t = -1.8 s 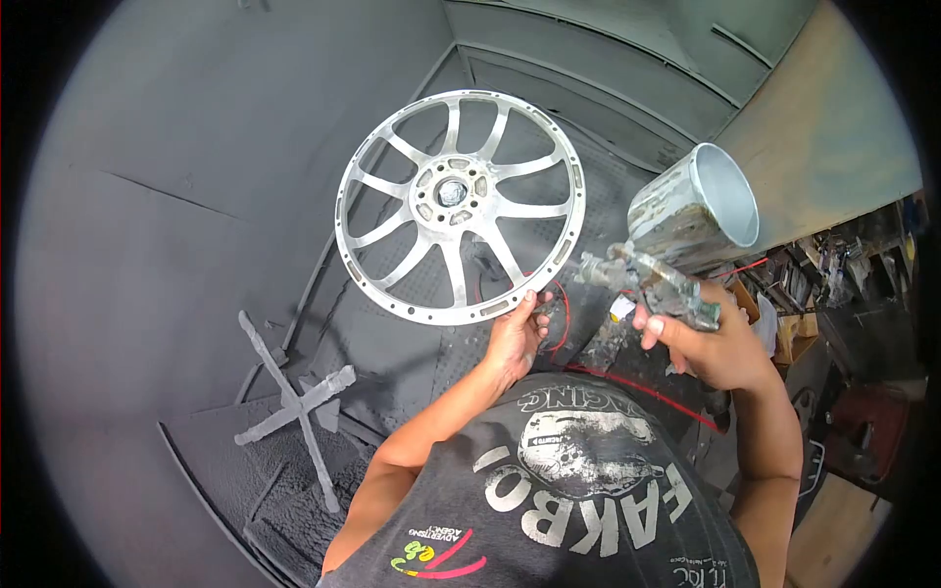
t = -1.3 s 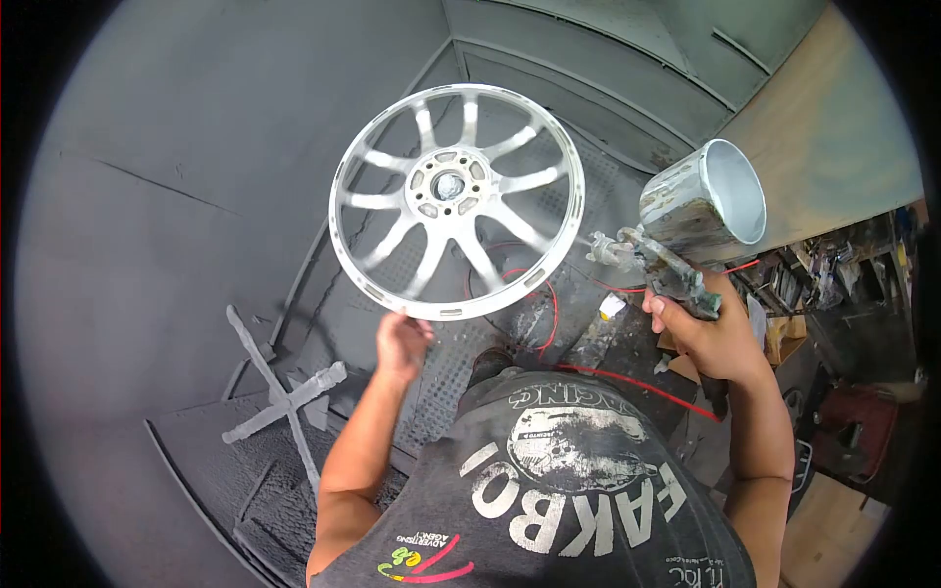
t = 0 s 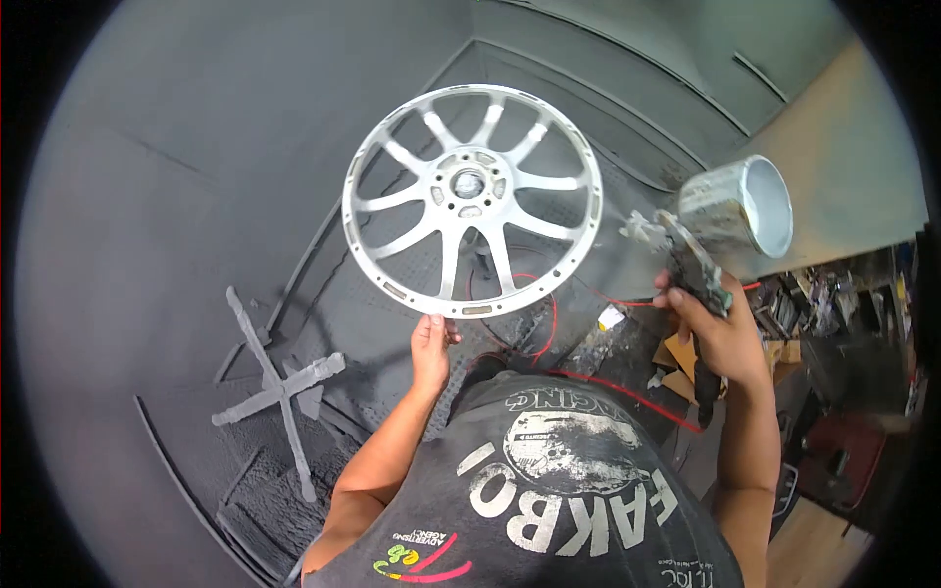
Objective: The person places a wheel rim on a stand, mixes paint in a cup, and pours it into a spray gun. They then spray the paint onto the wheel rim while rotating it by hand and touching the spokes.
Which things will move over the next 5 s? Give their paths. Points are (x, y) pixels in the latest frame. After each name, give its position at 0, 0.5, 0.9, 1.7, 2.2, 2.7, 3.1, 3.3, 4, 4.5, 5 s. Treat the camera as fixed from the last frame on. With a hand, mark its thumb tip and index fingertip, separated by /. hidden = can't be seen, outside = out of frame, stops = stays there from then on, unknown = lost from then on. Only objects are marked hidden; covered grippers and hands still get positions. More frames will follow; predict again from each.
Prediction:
spray gun with metal paint cup: (706, 244) (583, 230) (539, 239) (542, 229) (502, 232) (530, 208) (509, 232) (514, 230) (505, 249) (520, 231) (510, 244)
left hand: (433, 313)/(449, 315) (417, 304)/(440, 312) (472, 310)/(489, 318) (449, 306)/(462, 313) (464, 325)/(477, 325) (394, 286)/(414, 290) (464, 313)/(483, 322) (451, 318)/(458, 315) (493, 324)/(509, 327) (405, 293)/(421, 300) (489, 332)/(497, 326)
right hand: (674, 288)/(668, 278) (566, 307)/(559, 266) (522, 333)/(508, 273) (525, 306)/(515, 258) (489, 311)/(472, 264) (516, 275)/(506, 237) (496, 304)/(483, 258) (499, 305)/(489, 263) (500, 325)/(481, 275) (513, 298)/(495, 246) (500, 313)/(485, 263)

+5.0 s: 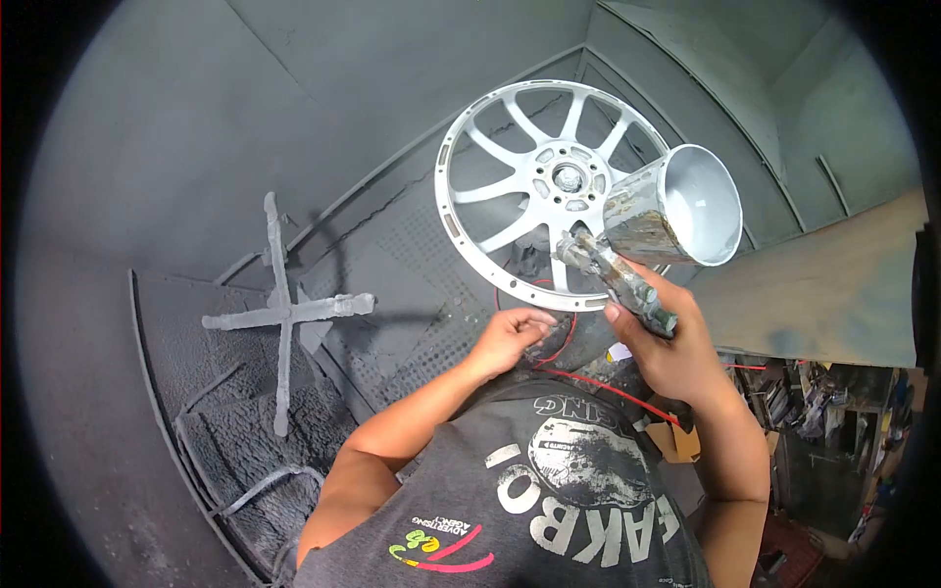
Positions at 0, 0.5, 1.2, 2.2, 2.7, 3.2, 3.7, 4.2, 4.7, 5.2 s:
spray gun with metal paint cup: (641, 250) (642, 240) (718, 182) (665, 177) (708, 194) (729, 319) (638, 383) (546, 440) (360, 519) (281, 568)
left hand: (545, 324)/(552, 321) (445, 236)/(457, 239) (443, 195)/(464, 214) (540, 303)/(550, 309) (557, 305)/(568, 315) (575, 328)/(574, 344) (608, 380)/(606, 387) (538, 455)/(550, 456) (470, 552)/(471, 537) outside/(512, 579)
right hand: (610, 308)/(611, 258) (613, 304)/(600, 257) (681, 209)/(680, 188) (629, 226)/(630, 193) (674, 224)/(682, 188) (694, 340)/(699, 319) (635, 412)/(631, 399) (568, 474)/(559, 464) (381, 540)/(375, 527) outside/(288, 573)

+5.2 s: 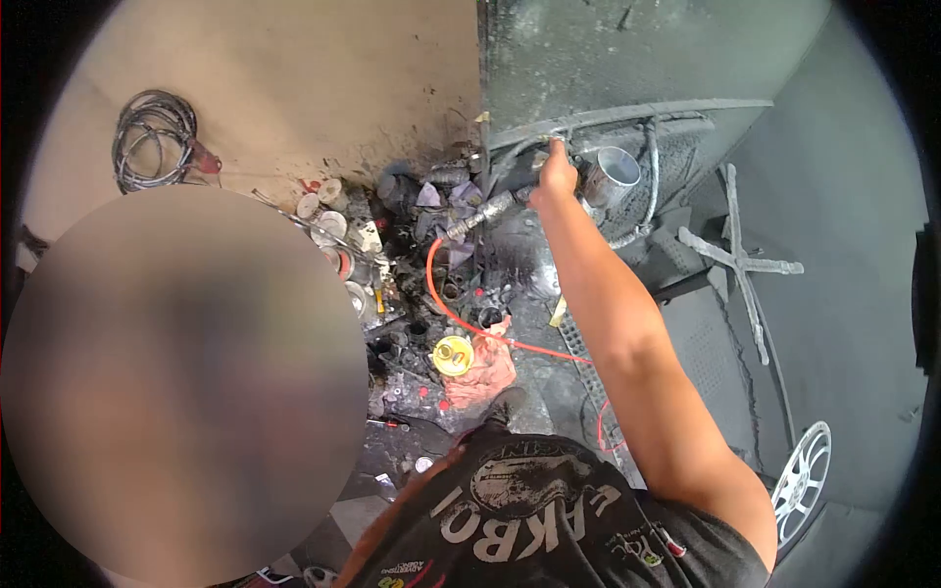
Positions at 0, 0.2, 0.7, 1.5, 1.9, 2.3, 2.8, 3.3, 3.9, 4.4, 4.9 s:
white spoked wheel rim: (801, 482) (801, 482) (801, 482) (796, 490) (837, 499) (833, 498) (789, 488) stops
spray gun with metal paint cup: (585, 173) (575, 168) hidden hidden hidden hidden hidden hidden hidden (658, 332) (707, 570)
left hand: (463, 455)/(470, 457) (455, 454)/(461, 455) (491, 422)/(488, 422) (832, 420)/(815, 425) (867, 421)/(856, 436) (868, 403)/(854, 415) (816, 413)/(798, 411) (632, 437)/(627, 434) (522, 226)/(501, 210) (606, 357)/(594, 333) (669, 557)/(674, 542)
right hand: (549, 138)/(550, 168) (548, 135)/(546, 164) (607, 406)/(614, 378) (794, 547)/(785, 528) (825, 564)/(829, 537) (816, 571)/(831, 543) (779, 557)/(777, 540) (648, 512)/(633, 512) (682, 416)/(677, 418) (657, 437)/(658, 424) (713, 550)/(709, 558)

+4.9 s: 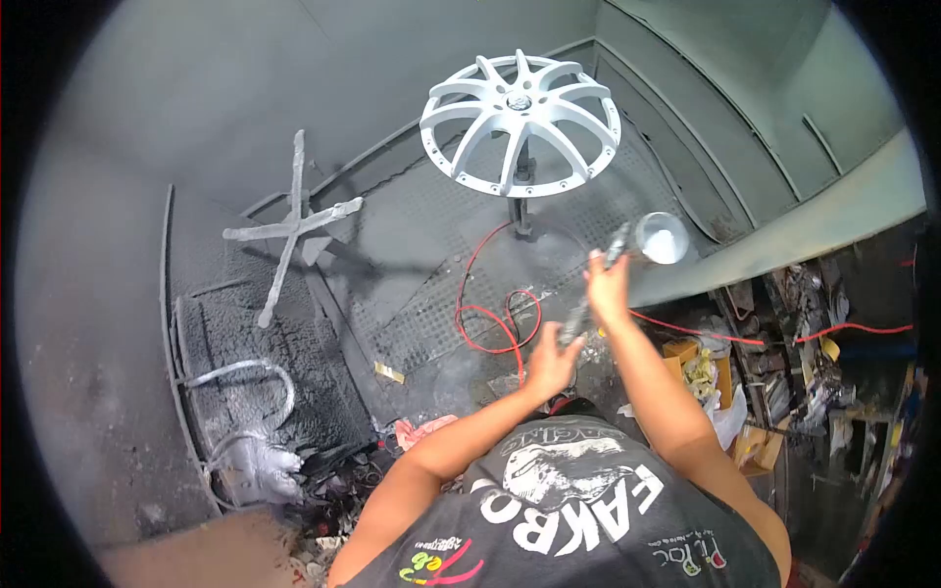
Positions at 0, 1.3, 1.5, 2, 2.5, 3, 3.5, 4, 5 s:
spray gun with metal paint cup: (629, 247) (521, 126) (519, 126) (554, 109) (561, 145) (568, 87) (553, 128) (548, 120) (537, 118)
left hand: (580, 338)/(560, 328) (482, 113)/(484, 86) (439, 152)/(439, 127) (504, 101)/(499, 81) (464, 178)/(458, 146) (501, 168)/(517, 140) (441, 156)/(439, 132) (445, 204)/(445, 190) (442, 228)/(438, 209)
right hand: (590, 248)/(614, 239) (499, 153)/(501, 147) (498, 154)/(498, 150) (531, 135)/(529, 137) (549, 175)/(539, 172) (545, 113)/(548, 112) (540, 157)/(534, 154) (537, 151)/(528, 145) (529, 143)/(520, 144)

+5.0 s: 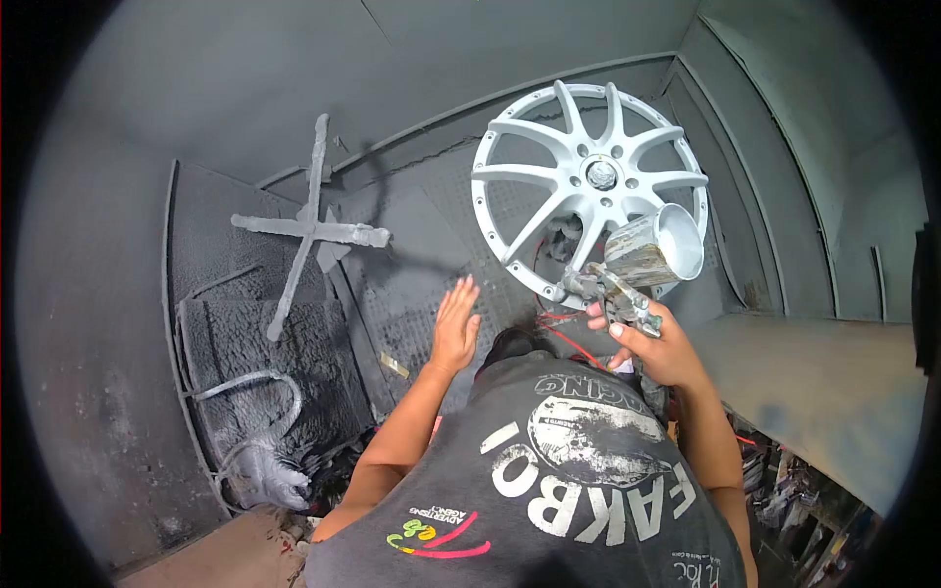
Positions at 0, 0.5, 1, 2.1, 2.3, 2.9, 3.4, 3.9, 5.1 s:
spray gun with metal paint cup: (632, 275) (632, 284) (645, 261) (635, 273) (632, 275) (638, 282) (635, 273) (640, 273) (624, 278)
left hand: (480, 316)/(478, 290) (518, 295)/(504, 247) (559, 201)/(570, 169) (507, 266)/(500, 240) (498, 314)/(514, 296) (489, 253)/(496, 227) (550, 210)/(575, 188) (514, 291)/(535, 273) (526, 208)/(541, 175)
right hand: (614, 318)/(601, 301) (612, 336)/(600, 301) (616, 312)/(605, 281) (612, 315)/(601, 304) (608, 319)/(597, 306) (613, 329)/(604, 308) (607, 319)/(598, 301) (611, 318)/(602, 295) (601, 328)/(591, 308)

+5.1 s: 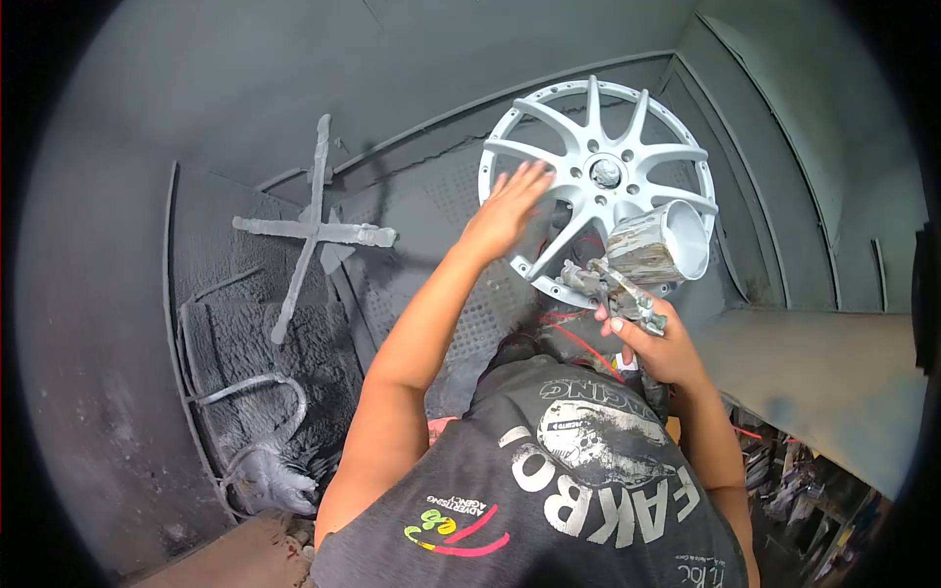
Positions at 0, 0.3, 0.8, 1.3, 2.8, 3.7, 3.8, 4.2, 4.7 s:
spray gun with metal paint cup: (635, 272) (642, 278) (606, 249) (721, 149) (653, 440) (749, 225) (752, 200) (774, 204) (795, 215)
left hand: (534, 205)/(549, 171) (493, 316)/(488, 298) (504, 224)/(500, 197) (500, 330)/(505, 339) (622, 427)/(620, 420) (470, 143)/(500, 159) (476, 123)/(503, 142) (481, 130)/(503, 151) (525, 270)/(533, 262)
right hand: (614, 322)/(603, 302) (621, 327)/(609, 308) (593, 302)/(580, 263) (674, 179)/(676, 163) (628, 460)/(632, 447) (691, 290)/(700, 258) (690, 261)/(702, 229) (730, 274)/(729, 268) (753, 278)/(762, 268)

